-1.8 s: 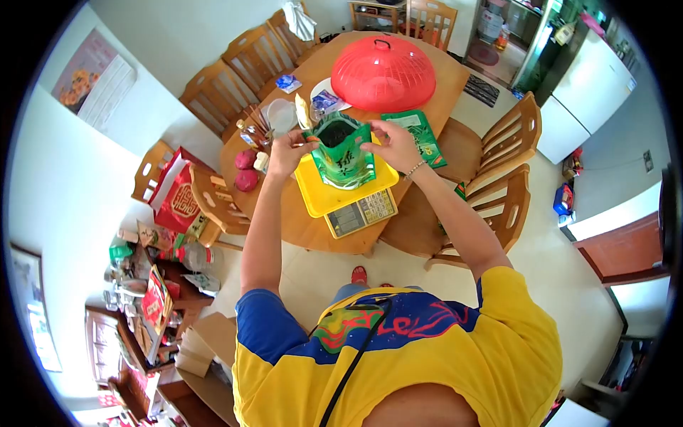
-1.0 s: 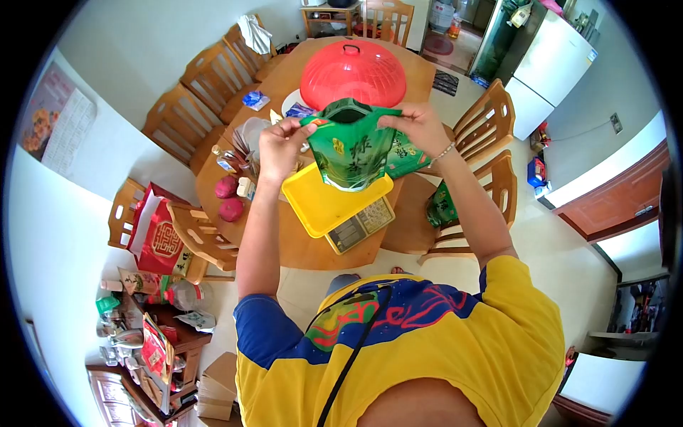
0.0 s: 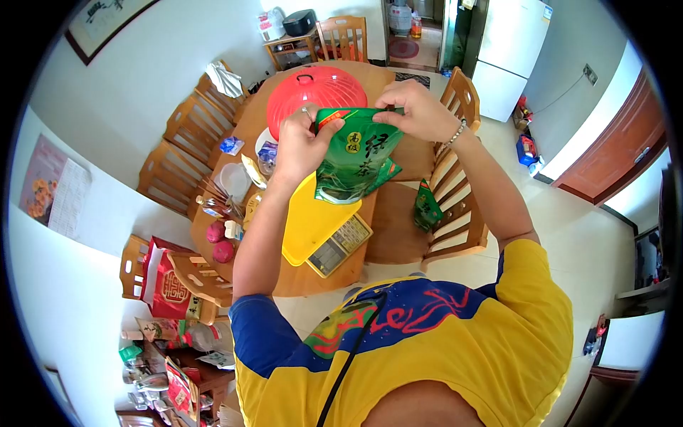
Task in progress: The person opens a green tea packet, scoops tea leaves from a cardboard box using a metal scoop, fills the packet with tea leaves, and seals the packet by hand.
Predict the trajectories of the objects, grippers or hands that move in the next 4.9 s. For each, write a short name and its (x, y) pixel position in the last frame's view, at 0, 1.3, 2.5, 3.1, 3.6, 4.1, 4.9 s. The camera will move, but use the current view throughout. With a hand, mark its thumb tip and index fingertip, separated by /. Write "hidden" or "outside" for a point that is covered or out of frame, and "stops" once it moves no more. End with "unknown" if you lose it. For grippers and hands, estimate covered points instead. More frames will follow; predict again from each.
green tea packet: (353, 153) (381, 160) (409, 159) (419, 166) (423, 169) (423, 168) (417, 191)
left hand: (336, 124)/(330, 124) (372, 128)/(364, 120) (395, 129)/(395, 119) (414, 136)/(413, 130) (419, 139)/(417, 131) (399, 134)/(398, 127) (403, 163)/(405, 163)
right hand: (377, 122)/(380, 114) (386, 136)/(397, 125) (425, 135)/(430, 129) (432, 140)/(437, 135) (434, 145)/(442, 138) (438, 145)/(449, 141) (438, 193)/(443, 192)

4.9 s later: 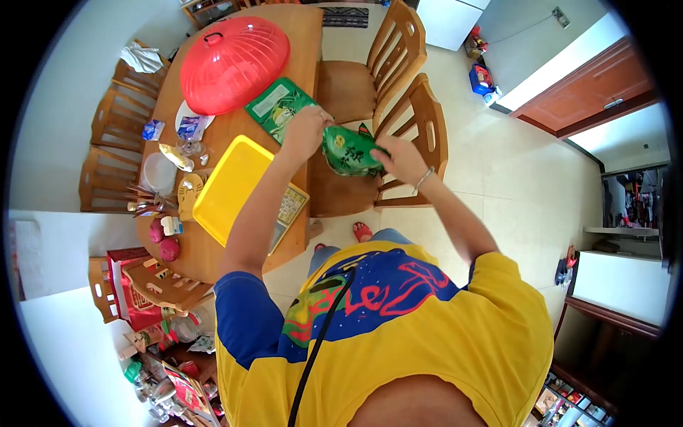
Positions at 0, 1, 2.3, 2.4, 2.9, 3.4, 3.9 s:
green tea packet: (350, 151) (357, 162) (366, 238) (366, 238) hidden hidden hidden
left hand: (327, 122)/(329, 122) (342, 150)/(346, 149) (314, 336)/(304, 330) (319, 361)/(311, 357) (374, 414)/(368, 415) (450, 408)/(445, 410) (532, 396)/(530, 400)
right hand: (375, 153)/(381, 150) (373, 170)/(374, 167) (307, 319)/(301, 319) (314, 346)/(308, 348) (368, 408)/(365, 408) (442, 404)/(440, 406) (523, 403)/(522, 403)

